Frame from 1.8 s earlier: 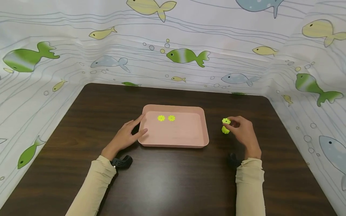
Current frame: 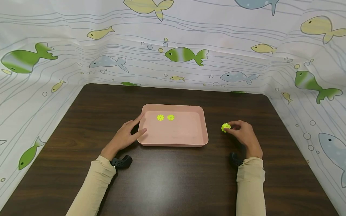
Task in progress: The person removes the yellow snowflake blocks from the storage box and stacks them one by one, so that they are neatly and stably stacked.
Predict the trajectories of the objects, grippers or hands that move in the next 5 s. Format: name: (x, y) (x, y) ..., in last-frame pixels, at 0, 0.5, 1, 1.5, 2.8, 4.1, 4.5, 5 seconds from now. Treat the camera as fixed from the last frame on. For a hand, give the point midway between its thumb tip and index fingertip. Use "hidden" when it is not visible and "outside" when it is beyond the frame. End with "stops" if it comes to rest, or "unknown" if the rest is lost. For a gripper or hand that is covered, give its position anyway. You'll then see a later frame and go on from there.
yellow snowflake block: (171, 118) (171, 118) (171, 118) (171, 118) (171, 120) (202, 109) (232, 122) (228, 125)
right hand: (226, 127) (226, 127) (221, 119) (176, 116) (167, 122) (199, 111) (230, 123) (227, 125)

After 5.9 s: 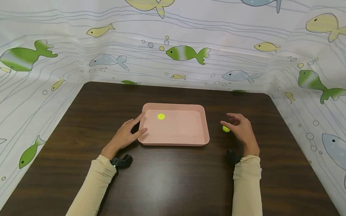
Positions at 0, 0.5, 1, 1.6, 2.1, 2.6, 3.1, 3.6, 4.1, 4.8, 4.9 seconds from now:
yellow snowflake block: (161, 116) (161, 116) (161, 116) (161, 119) (161, 119) (172, 112) (229, 118) (230, 125) stops
right hand: (222, 119) (174, 110) (159, 119) (157, 120) (157, 123) (167, 114) (225, 118) (229, 125) (228, 126) (225, 126) (224, 126)

